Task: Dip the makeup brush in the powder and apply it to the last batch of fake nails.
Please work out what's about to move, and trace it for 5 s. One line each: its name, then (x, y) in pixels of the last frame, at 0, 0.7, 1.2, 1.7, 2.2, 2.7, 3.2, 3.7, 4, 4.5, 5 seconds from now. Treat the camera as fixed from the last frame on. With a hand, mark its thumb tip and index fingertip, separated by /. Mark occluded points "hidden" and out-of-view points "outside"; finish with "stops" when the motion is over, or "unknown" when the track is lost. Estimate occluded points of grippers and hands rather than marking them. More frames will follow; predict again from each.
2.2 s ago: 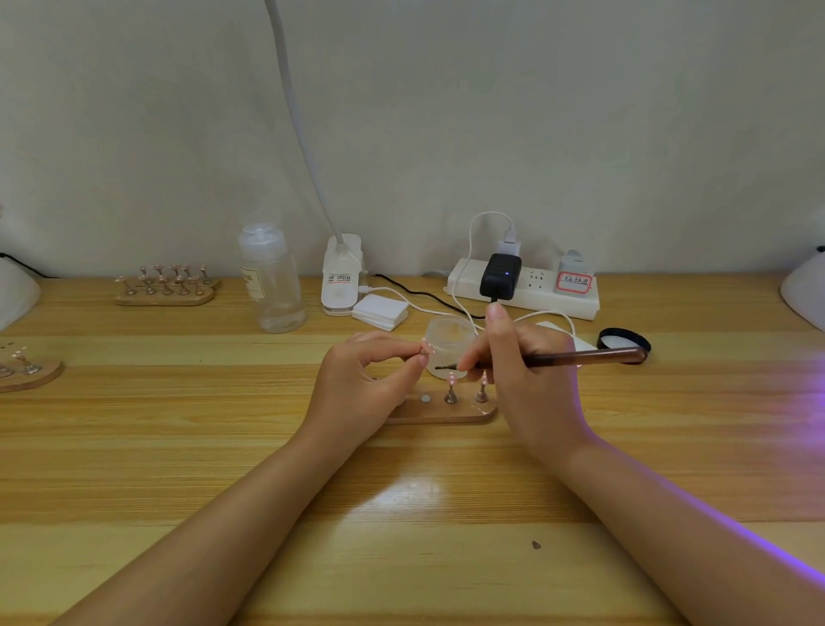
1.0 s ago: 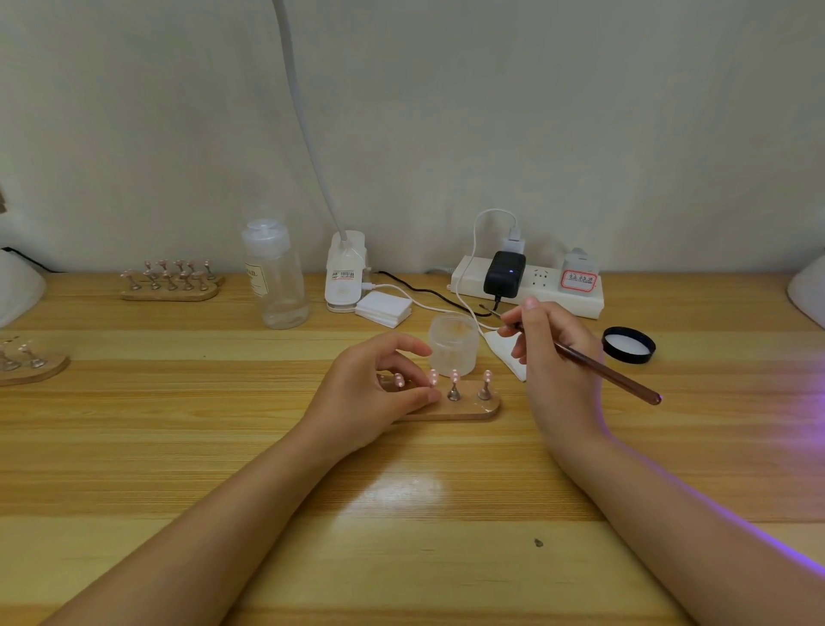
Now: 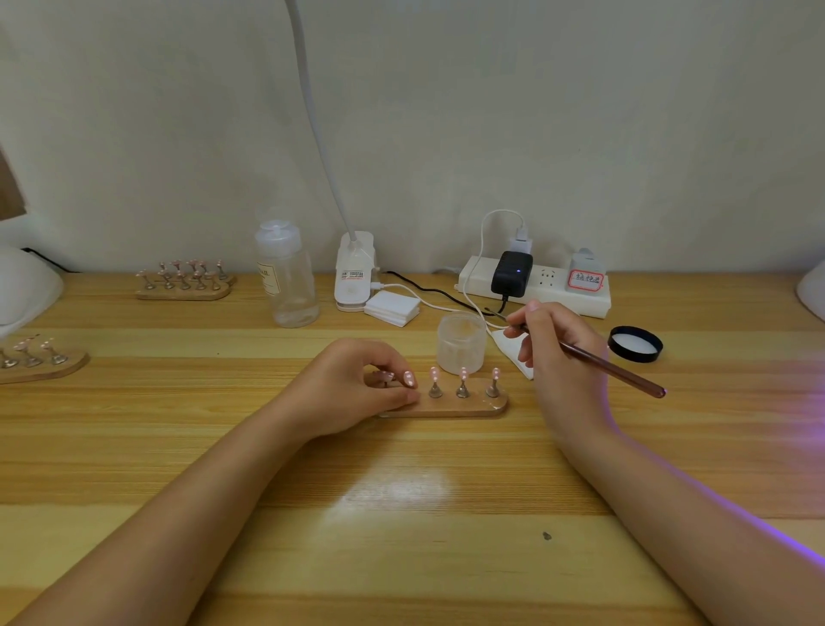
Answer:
brown-handled makeup brush: (577, 352) (575, 335) (510, 277) (497, 270) (543, 269) (572, 259) (536, 329) (529, 348) (528, 347) (532, 349) (566, 328)
pink fake nail on metal holder: (409, 381) (428, 345) (422, 339) stops
left hand: (420, 393)/(417, 390) (436, 353)/(440, 344) (428, 345)/(433, 329) (428, 347)/(434, 330) (429, 349)/(436, 332) (428, 349)/(435, 332) (426, 347)/(435, 329) stops
right hand: (529, 301)/(503, 323) (514, 296)/(528, 323) (451, 272)/(482, 296) (453, 270)/(476, 295) (499, 246)/(514, 277) (529, 229)/(535, 272) (479, 282)/(450, 310) (471, 299)/(444, 325) (470, 298)/(443, 325) (475, 301)/(446, 335) (522, 285)/(496, 318)

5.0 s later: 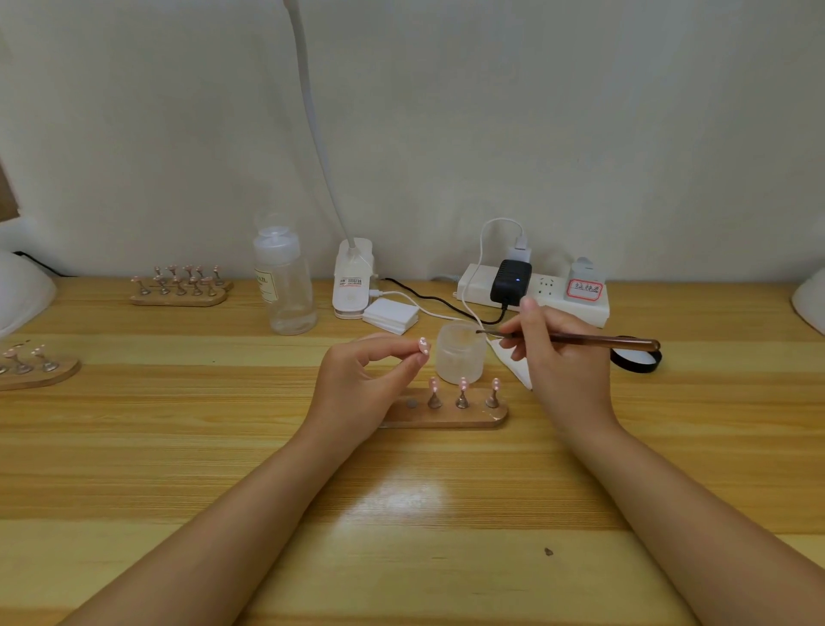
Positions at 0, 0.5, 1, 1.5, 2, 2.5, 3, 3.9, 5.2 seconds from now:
brown-handled makeup brush: (567, 339) (582, 343) (543, 358) (541, 368) (536, 364) (531, 361) (524, 362) (551, 360) (544, 366)
right hand: (523, 296)/(498, 328) (537, 297)/(508, 341) (484, 307)/(454, 333) (485, 316)/(455, 357) (483, 310)/(452, 354) (481, 310)/(449, 349) (465, 310)/(441, 348) (503, 305)/(466, 354) (490, 311)/(453, 356)

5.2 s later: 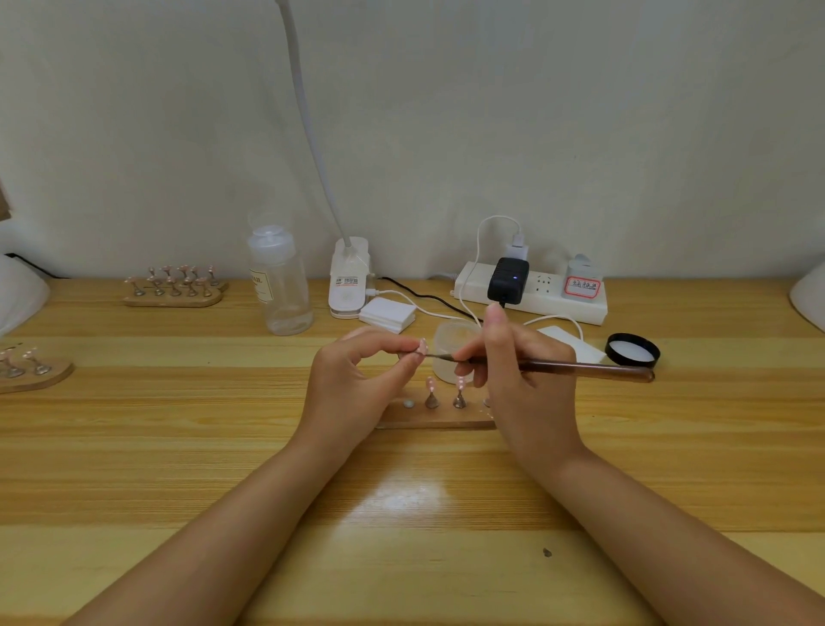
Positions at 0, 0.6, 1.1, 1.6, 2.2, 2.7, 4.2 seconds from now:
brown-handled makeup brush: (541, 365) (542, 364) (537, 364) (535, 363) (541, 359) (541, 363) (527, 356)
right hand: (486, 310)/(449, 356) (489, 310)/(450, 355) (487, 312)/(450, 361) (482, 305)/(447, 362) (498, 307)/(453, 363) (499, 311)/(451, 362) (478, 298)/(442, 341)

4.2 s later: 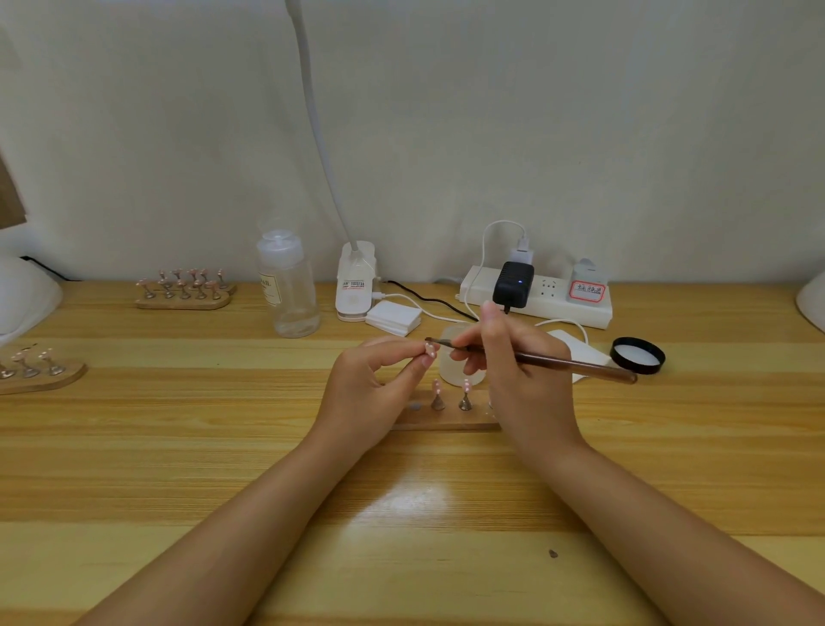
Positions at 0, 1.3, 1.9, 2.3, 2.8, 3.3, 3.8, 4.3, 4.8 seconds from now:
brown-handled makeup brush: (534, 359) (546, 360) (547, 358) (542, 356) (540, 356) (557, 354) (545, 365) (536, 365) (535, 365)
left hand: (432, 355)/(442, 336) (432, 359)/(445, 339) (431, 359)/(444, 340) (431, 361)/(443, 340) (435, 359)/(443, 337) (433, 360)/(441, 336) (436, 363)/(441, 351) stops
right hand: (485, 301)/(450, 343) (495, 309)/(460, 358) (498, 307)/(463, 356) (493, 301)/(456, 346) (496, 302)/(454, 342) (511, 298)/(468, 345) (493, 309)/(459, 356) (489, 312)/(453, 353) (487, 312)/(452, 349)

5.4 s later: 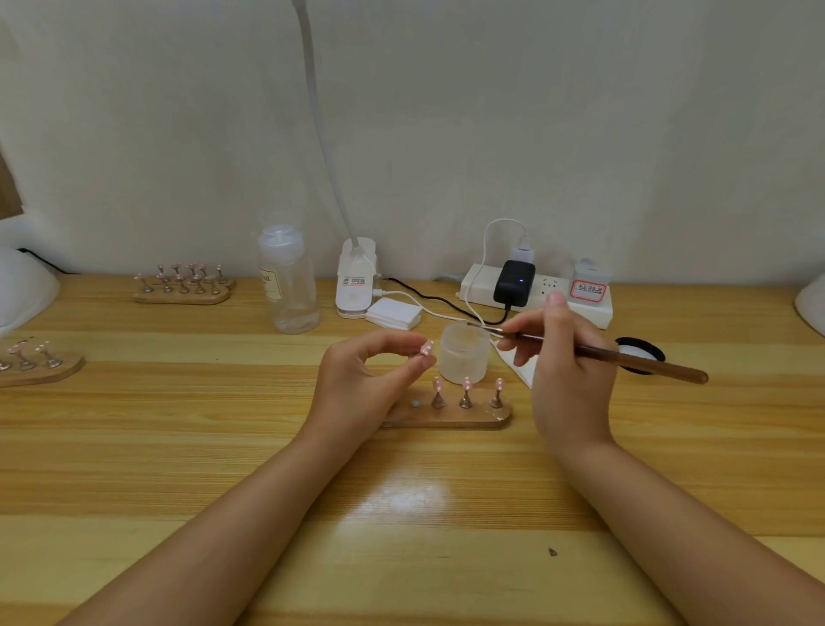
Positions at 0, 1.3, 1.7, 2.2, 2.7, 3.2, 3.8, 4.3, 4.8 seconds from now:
brown-handled makeup brush: (588, 351) (610, 349) (608, 347) (606, 347) (607, 348) (607, 348) (576, 308) (493, 286) (506, 277)
pink fake nail on metal holder: (425, 350) (418, 390) stops
large pink fake nail on metal holder: hidden (389, 386) (389, 386) (387, 391) (390, 387) (442, 339) (434, 346) stops
left hand: (436, 357)/(432, 339) (426, 393)/(426, 388) (430, 403)/(424, 391) (393, 405)/(400, 396) (395, 397)/(400, 397) (454, 344)/(461, 334) (442, 349)/(450, 336) (440, 358)/(448, 347) (439, 355)/(445, 350)
right hand: (555, 297)/(504, 330) (579, 302)/(532, 334) (577, 302)/(533, 334) (576, 300)/(531, 334) (575, 302)/(531, 335) (575, 299)/(533, 333) (513, 272)/(511, 301) (451, 286)/(473, 316) (465, 272)/(484, 299)

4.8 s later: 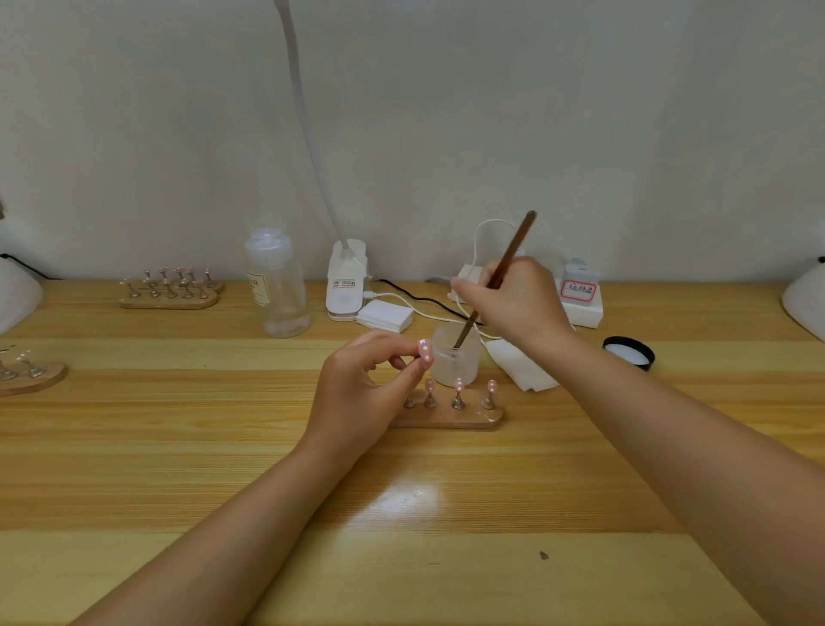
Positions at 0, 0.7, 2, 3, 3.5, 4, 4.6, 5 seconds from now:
brown-handled makeup brush: (496, 279) (553, 271) (547, 353) (532, 369) (543, 369) (532, 362) (542, 361) (551, 361)
left hand: (429, 359)/(435, 354) (423, 360)/(432, 339) (424, 359)/(436, 339) (423, 360)/(432, 346) (421, 356)/(433, 336) (423, 359)/(435, 343) (425, 358)/(437, 337) (422, 359)/(434, 335)
right hand: (455, 274)/(474, 301) (508, 247)/(518, 284) (494, 299)/(456, 328) (483, 316)/(449, 343) (486, 315)/(453, 362) (485, 310)/(448, 343) (501, 304)/(454, 340) (507, 306)/(460, 356)

